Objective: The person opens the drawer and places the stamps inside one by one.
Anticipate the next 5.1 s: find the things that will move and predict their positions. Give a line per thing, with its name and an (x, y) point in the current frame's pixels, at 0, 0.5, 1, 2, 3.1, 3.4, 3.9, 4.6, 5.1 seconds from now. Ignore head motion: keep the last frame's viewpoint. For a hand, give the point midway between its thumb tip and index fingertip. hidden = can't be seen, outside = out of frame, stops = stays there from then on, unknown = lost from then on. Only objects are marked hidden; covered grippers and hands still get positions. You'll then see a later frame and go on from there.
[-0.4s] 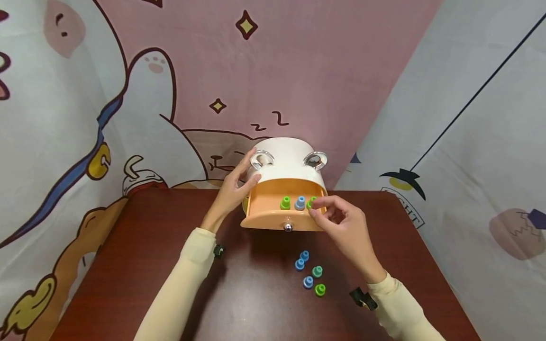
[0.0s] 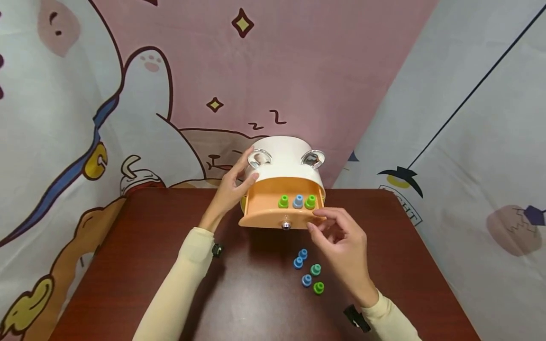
orange drawer: (284, 208) (284, 208) (284, 208) (283, 203) (283, 191) stops
right hand: (318, 221) (308, 229) (299, 232) (292, 218) (292, 197) (293, 195) (300, 198) (298, 209) (294, 210)

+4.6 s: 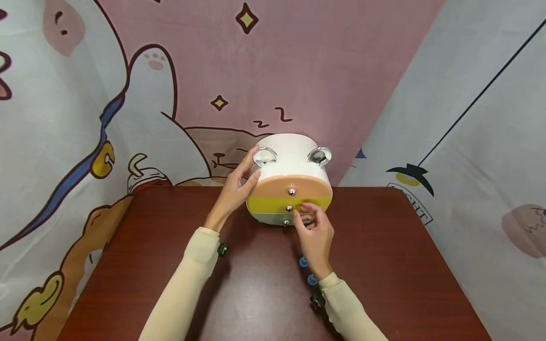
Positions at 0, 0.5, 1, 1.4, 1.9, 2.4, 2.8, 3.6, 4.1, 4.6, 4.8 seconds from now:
yellow drawer: (288, 206) (288, 206) (288, 206) (288, 204) (289, 204) (289, 205) (290, 208) (292, 217) (292, 220) stops
right hand: (304, 208) (299, 209) (295, 209) (294, 208) (295, 208) (293, 210) (293, 216) (295, 233) (296, 240) (296, 245) (296, 246)

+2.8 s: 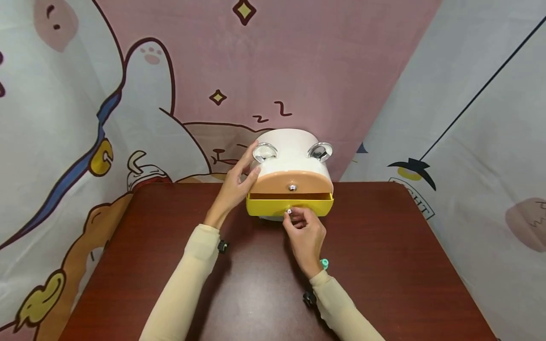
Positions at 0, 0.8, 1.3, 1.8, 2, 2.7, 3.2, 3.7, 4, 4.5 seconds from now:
yellow drawer: (290, 205) (292, 213) (293, 217) stops
right hand: (294, 212) (296, 230) (297, 237) (297, 241) (297, 243) (308, 248) (322, 257) (329, 269) (331, 276) (332, 283)

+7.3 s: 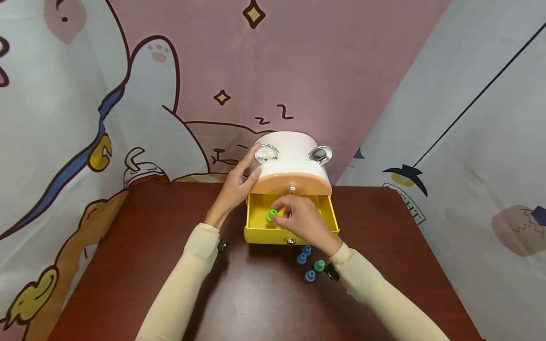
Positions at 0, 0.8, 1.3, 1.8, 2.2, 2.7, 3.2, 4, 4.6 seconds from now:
mint green stamp: (319, 266) (319, 266) (319, 266) (319, 266) (319, 266) (319, 266) (319, 266) (325, 263) (342, 245)
right hand: (277, 215) (273, 219) (289, 215) (316, 228) (327, 246) (329, 260) (329, 264) (332, 264) (351, 246)

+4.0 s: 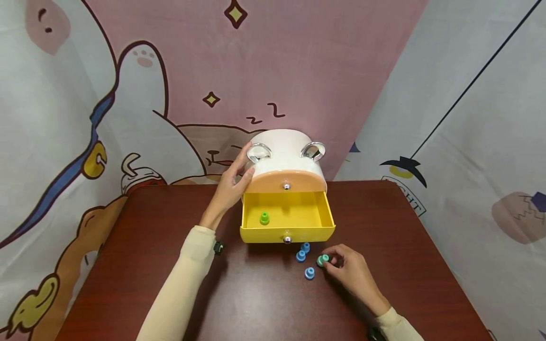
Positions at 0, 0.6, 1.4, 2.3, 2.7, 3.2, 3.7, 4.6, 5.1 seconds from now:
mint green stamp: (322, 260) (338, 241) (341, 217) (296, 210) (285, 211) (278, 213) stops
right hand: (330, 261) (348, 243) (348, 217) (304, 211) (293, 211) (284, 213) (283, 217) (304, 214) (327, 225)

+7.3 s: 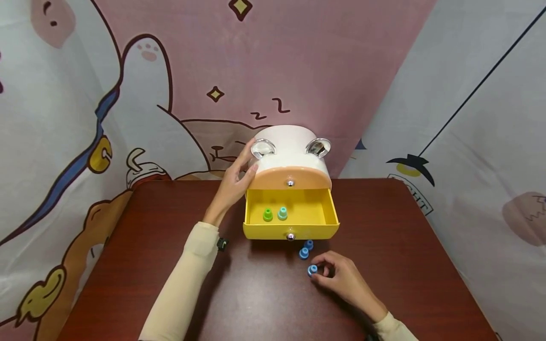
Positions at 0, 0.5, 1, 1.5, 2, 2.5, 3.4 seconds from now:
light blue stamp: (312, 270) (313, 270) (334, 251) (349, 225) (339, 212) (315, 207) (297, 209)
right hand: (319, 271) (319, 271) (340, 253) (356, 228) (345, 213) (323, 207) (304, 209)

